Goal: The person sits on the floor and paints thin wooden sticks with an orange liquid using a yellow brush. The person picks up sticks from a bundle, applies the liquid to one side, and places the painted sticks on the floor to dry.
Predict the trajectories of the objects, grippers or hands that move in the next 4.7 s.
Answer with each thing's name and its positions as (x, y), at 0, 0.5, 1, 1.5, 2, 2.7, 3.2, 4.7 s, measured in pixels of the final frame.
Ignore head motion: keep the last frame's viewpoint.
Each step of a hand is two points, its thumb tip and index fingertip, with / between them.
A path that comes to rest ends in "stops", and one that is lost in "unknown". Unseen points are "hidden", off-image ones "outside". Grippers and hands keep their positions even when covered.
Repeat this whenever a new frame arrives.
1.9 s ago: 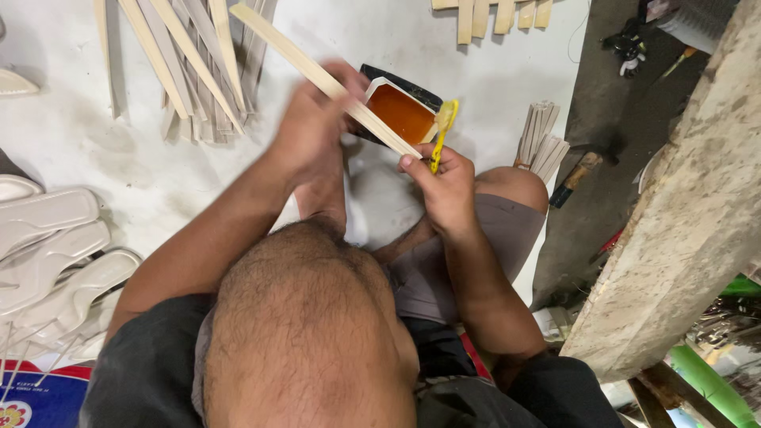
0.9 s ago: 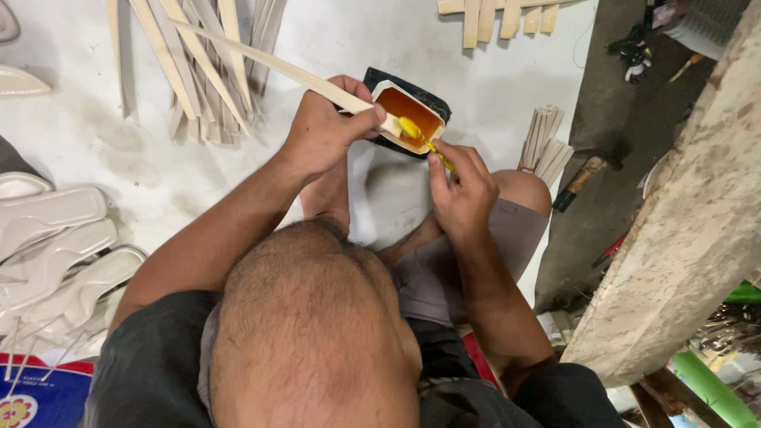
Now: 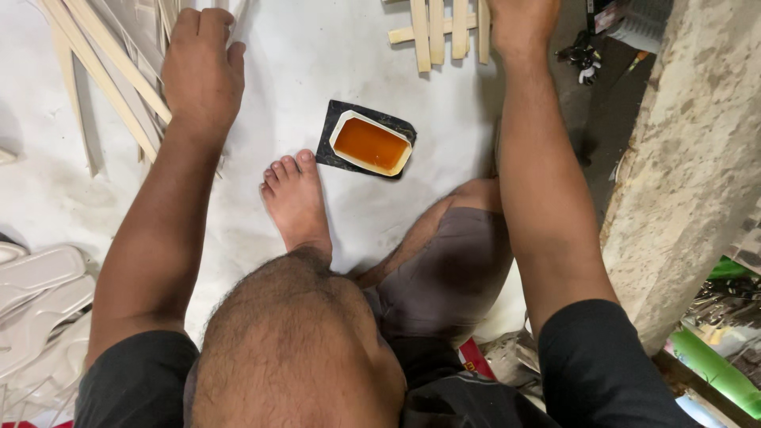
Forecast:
yellow toothbrush: (449, 110) (481, 85) (418, 181) (397, 146) (414, 145) (411, 145) (386, 147) hidden
thin tapered cream stick: hidden hidden (306, 150) (307, 182) (320, 160) (251, 68) (260, 79) hidden
left hand: (237, 52)/(228, 23) (194, 8)/(212, 34) (331, 119)/(337, 110) (355, 149)/(360, 139) (343, 127)/(348, 111) (345, 112)/(335, 100) (339, 107)/(335, 98) outside

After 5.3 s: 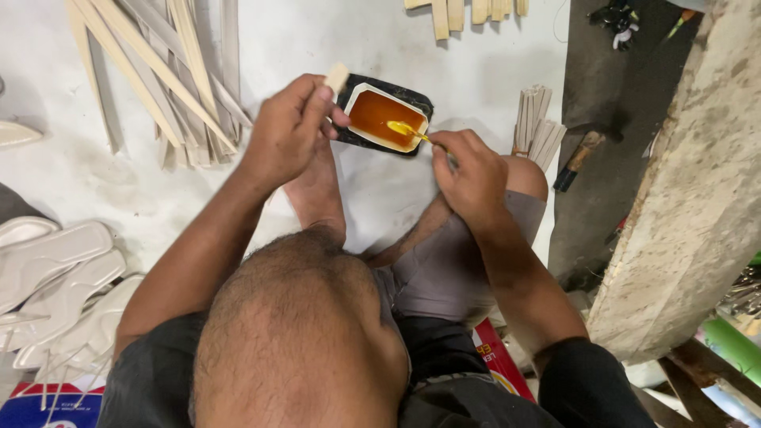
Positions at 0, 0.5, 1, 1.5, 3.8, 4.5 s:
yellow toothbrush: (423, 138) (412, 136) (411, 133) (422, 149) (529, 3) (429, 165)
thin tapered cream stick: (315, 125) (328, 175) (329, 176) (303, 85) outside hidden
thin tapered cream stick: hidden hidden hidden hidden (252, 54) (325, 160)
left hand: (326, 89)/(339, 92) (372, 143)/(377, 132) (371, 140)/(379, 131) (321, 92)/(324, 69) (236, 4)/outside (361, 133)/(364, 128)
right hand: (435, 152)/(433, 143) (420, 148)/(421, 135) (423, 146)/(424, 134) (395, 161)/(397, 151) (493, 12)/outside (442, 174)/(437, 163)

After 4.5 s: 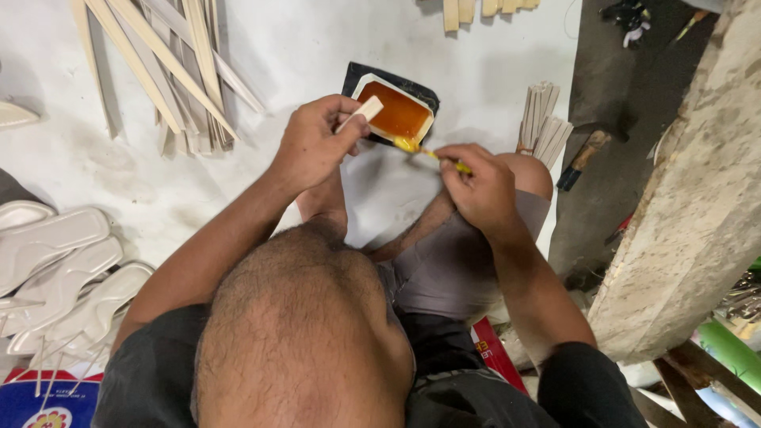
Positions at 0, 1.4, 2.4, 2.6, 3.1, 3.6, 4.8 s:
yellow toothbrush: (432, 155) (415, 130) (418, 124) (444, 127) outside hidden (418, 138)
thin tapered cream stick: (323, 149) (303, 75) (269, 80) (348, 80) outside outside outside
left hand: (361, 120)/(364, 115) (330, 80)/(329, 65) (365, 107)/(359, 97) (398, 161)/(379, 65) (246, 12)/outside outside (364, 124)/(372, 114)
right hand: (445, 164)/(440, 152) (399, 147)/(398, 145) (431, 139)/(432, 127) (417, 132)/(424, 113) outside outside (425, 141)/(424, 128)

